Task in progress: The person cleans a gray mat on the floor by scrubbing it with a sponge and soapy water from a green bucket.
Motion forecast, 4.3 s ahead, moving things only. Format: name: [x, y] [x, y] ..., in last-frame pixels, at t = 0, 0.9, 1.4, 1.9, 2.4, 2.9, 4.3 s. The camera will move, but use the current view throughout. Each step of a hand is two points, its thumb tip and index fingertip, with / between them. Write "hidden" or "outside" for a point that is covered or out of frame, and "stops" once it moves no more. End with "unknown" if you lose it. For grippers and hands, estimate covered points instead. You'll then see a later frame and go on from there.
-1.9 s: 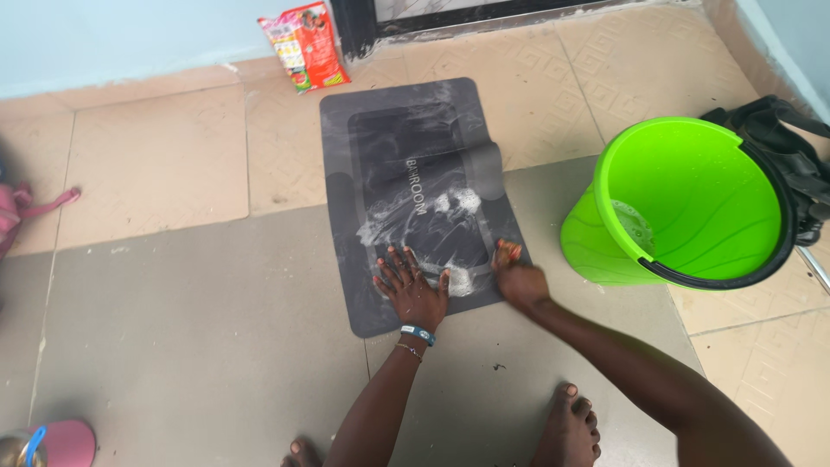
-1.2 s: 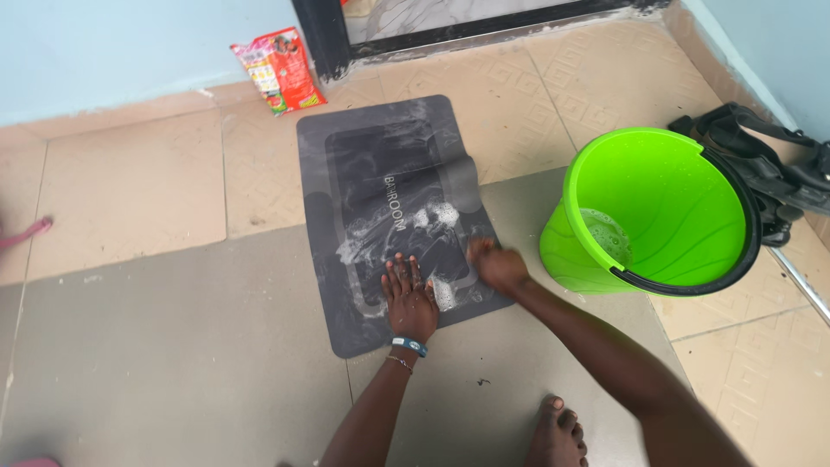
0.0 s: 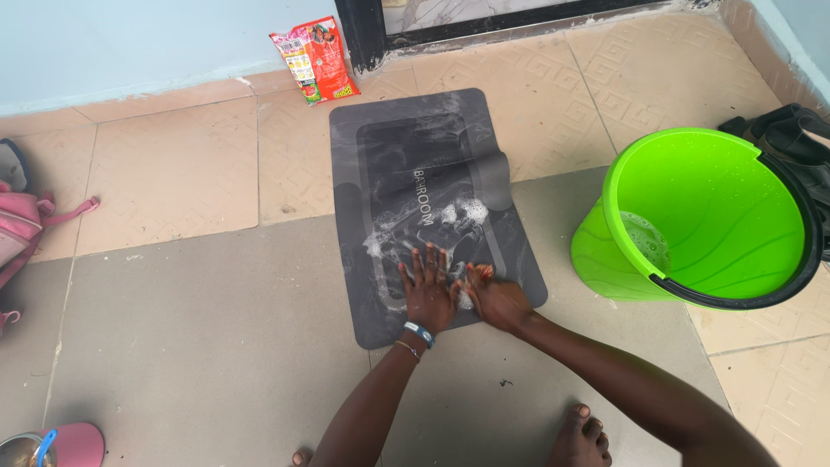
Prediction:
small orange sponge: [481, 271] [464, 301] [536, 284] [515, 256] [511, 278] [485, 279] [451, 321]
left hand: [458, 277]/[439, 247] [453, 275]/[429, 238] [452, 281]/[428, 246] [452, 281]/[427, 248] [445, 284]/[429, 247] [440, 278]/[423, 245] [412, 277]/[399, 250]
right hand: [470, 285]/[473, 262] [458, 321]/[458, 310] [519, 298]/[525, 282] [509, 268]/[515, 260] [509, 298]/[507, 288] [478, 291]/[477, 278] [436, 339]/[444, 332]

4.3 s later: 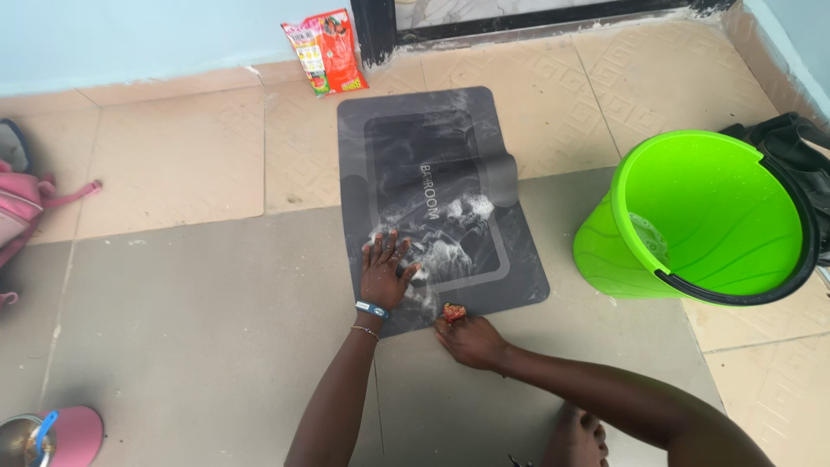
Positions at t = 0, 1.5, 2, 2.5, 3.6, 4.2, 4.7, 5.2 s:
small orange sponge: [453, 311] [423, 259] [471, 250] [480, 253] [481, 250] [458, 256] [493, 241] [473, 259]
left hand: [417, 265]/[406, 238] [396, 264]/[402, 246] [401, 264]/[405, 244] [426, 272]/[411, 246] [429, 274]/[408, 250] [427, 278]/[410, 252] [422, 276]/[406, 252] [419, 274]/[404, 250]
right hand: [437, 328]/[445, 322] [410, 270]/[416, 262] [455, 258]/[471, 244] [476, 266]/[483, 245] [477, 260]/[481, 245] [456, 257]/[456, 249] [490, 242]/[495, 234] [470, 254]/[476, 252]

